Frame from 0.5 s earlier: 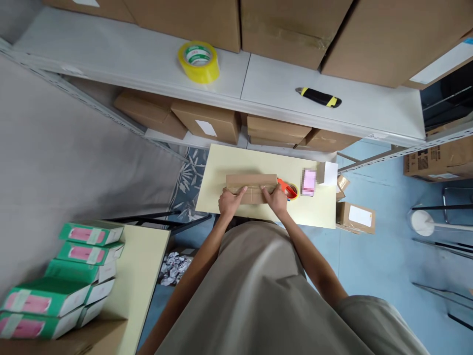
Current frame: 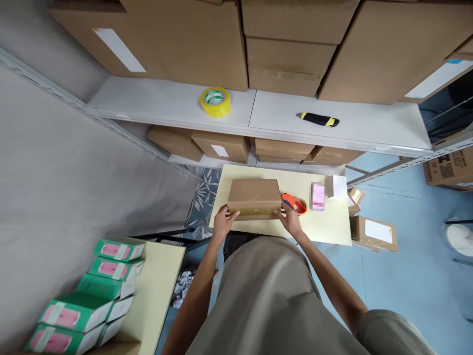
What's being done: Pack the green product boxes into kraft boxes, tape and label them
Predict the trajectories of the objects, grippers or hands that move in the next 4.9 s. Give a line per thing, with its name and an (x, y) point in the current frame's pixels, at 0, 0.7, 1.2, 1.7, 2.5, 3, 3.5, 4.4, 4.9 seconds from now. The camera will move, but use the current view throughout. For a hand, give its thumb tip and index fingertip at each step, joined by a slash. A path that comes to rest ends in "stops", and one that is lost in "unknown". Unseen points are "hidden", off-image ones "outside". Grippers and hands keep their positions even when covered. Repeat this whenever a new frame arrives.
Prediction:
small kraft cardboard box: (254, 198) (255, 199) (255, 199) (255, 199) (277, 206) (296, 204) (302, 201) (298, 200) (301, 199)
orange and blue tape dispenser: (294, 204) (294, 201) (290, 133) (269, 106) stops
left hand: (238, 212)/(235, 208) (252, 207)/(254, 195) (282, 149)/(283, 145) unknown
right hand: (275, 210)/(274, 204) (293, 210)/(291, 205) (288, 148)/(285, 145) (275, 122)/(272, 111) (300, 219)/(299, 213) (315, 211)/(313, 202) (312, 210)/(307, 199) (307, 203)/(304, 200) (308, 192)/(306, 200)

